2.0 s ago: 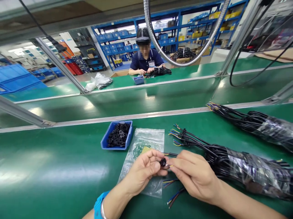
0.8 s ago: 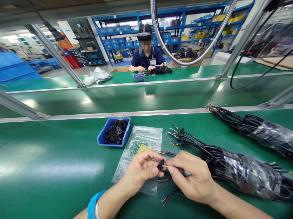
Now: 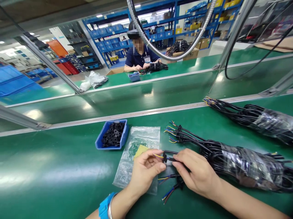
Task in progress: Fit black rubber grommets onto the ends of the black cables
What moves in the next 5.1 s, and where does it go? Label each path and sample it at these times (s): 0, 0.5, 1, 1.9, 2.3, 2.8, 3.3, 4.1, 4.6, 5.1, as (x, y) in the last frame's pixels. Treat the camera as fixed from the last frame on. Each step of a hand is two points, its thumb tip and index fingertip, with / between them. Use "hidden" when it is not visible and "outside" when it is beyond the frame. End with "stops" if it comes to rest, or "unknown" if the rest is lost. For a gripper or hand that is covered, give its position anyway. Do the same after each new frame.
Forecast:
wrapped bundle of black cables with grommets: (231, 162) (232, 162) (231, 160) (232, 162) (231, 161) (230, 162) (230, 161) (225, 165) (227, 164) (228, 164)
black rubber grommet: (164, 158) (167, 164) (168, 163) (170, 163) (174, 169) (172, 164) (177, 168) (174, 172) (174, 173) (170, 179)
left hand: (166, 166)/(161, 154) (172, 174)/(165, 160) (174, 171)/(170, 160) (174, 166)/(172, 160) (181, 179)/(177, 165) (177, 167)/(174, 161) (183, 178)/(179, 164) (164, 167)/(164, 162) (160, 173)/(168, 168) (161, 176)/(169, 176)
right hand: (177, 164)/(172, 161) (178, 165)/(174, 162) (177, 168)/(176, 167) (179, 168)/(176, 166) (180, 170)/(180, 176) (180, 166)/(177, 169) (180, 169)/(186, 179) (179, 174)/(176, 176) (180, 176)/(174, 175) (173, 157)/(168, 149)

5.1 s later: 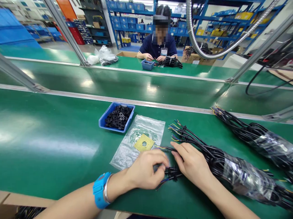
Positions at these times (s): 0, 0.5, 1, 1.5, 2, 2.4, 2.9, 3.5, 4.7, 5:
wrapped bundle of black cables with grommets: (231, 170) (234, 170) (223, 166) (222, 166) (226, 167) (228, 166) (229, 166) (237, 167) (240, 168) (241, 168)
black rubber grommet: hidden hidden hidden hidden (124, 116) (143, 130) (151, 147) (163, 152) (165, 155) (164, 156)
left hand: (162, 167)/(170, 168) (161, 159)/(169, 163) (120, 117)/(126, 117) (120, 116)/(123, 112) (125, 116)/(123, 113) (143, 130)/(143, 131) (150, 149)/(150, 152) (163, 153)/(161, 150) (164, 165)/(159, 154) (164, 165)/(160, 156)
right hand: (176, 152)/(171, 144) (176, 165)/(170, 163) (181, 172)/(175, 167) (181, 173)/(175, 170) (181, 173)/(175, 169) (181, 174)/(175, 169) (179, 174)/(173, 167) (177, 156)/(171, 153) (178, 159)/(171, 160) (177, 158)/(172, 157)

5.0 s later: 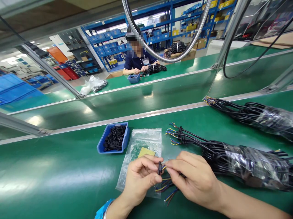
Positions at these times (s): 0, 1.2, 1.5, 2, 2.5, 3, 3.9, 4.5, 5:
black rubber grommet: (160, 168) (160, 164) (160, 166) (165, 165) (169, 156) (174, 169) (179, 173) (180, 170) (176, 170)
left hand: (162, 179)/(155, 170) (162, 173)/(157, 168) (162, 175)/(159, 170) (169, 176)/(162, 160) (171, 158)/(169, 151) (182, 178)/(177, 166) (187, 179)/(184, 168) (186, 178)/(184, 169) (174, 172)/(176, 165)
right hand: (172, 167)/(167, 168) (173, 171)/(167, 168) (173, 172)/(168, 170) (181, 166)/(178, 163) (181, 162)/(178, 159) (183, 169)/(184, 174) (184, 172)/(188, 183) (184, 170)/(191, 181) (182, 169)/(185, 176)

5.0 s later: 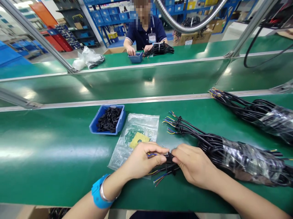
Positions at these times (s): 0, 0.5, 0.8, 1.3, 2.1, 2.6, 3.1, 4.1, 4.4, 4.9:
wrapped bundle of black cables with grommets: (231, 157) (229, 157) (230, 156) (237, 157) (234, 157) (233, 156) (234, 158) (236, 159) (237, 159) (225, 157)
black rubber grommet: (169, 158) (170, 165) hidden hidden hidden hidden hidden hidden hidden hidden
left hand: (167, 160)/(170, 153) (158, 156)/(167, 153) (158, 148)/(164, 144) (151, 140)/(170, 150) (167, 155)/(166, 158) (167, 158)/(168, 162) (167, 163)/(170, 161) (158, 151)/(166, 146) (175, 177)/(175, 152) (169, 167)/(167, 142)
right hand: (175, 158)/(176, 164) (175, 166)/(171, 163) (180, 165)/(178, 163) (178, 161)/(180, 160) (177, 156)/(174, 157) (174, 156)/(178, 164) (176, 158)/(179, 167) (176, 155)/(175, 152) (180, 173)/(178, 162) (225, 166)/(225, 136)

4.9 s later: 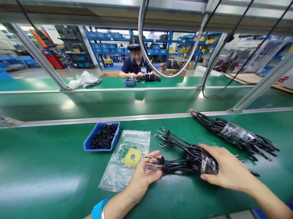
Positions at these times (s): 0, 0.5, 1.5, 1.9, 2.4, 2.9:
wrapped bundle of black cables with grommets: (201, 161) (203, 173) (208, 174) (210, 175) (211, 172) (206, 169)
left hand: (161, 173)/(158, 154) (182, 158)/(178, 138) (182, 151)/(185, 139) (185, 155)/(187, 141) (194, 161)/(192, 137) (182, 155)/(176, 136)
right hand: (205, 172)/(201, 146) (198, 180)/(214, 170) (203, 180)/(219, 167) (203, 180)/(218, 167) (205, 180)/(216, 160) (202, 182)/(214, 160)

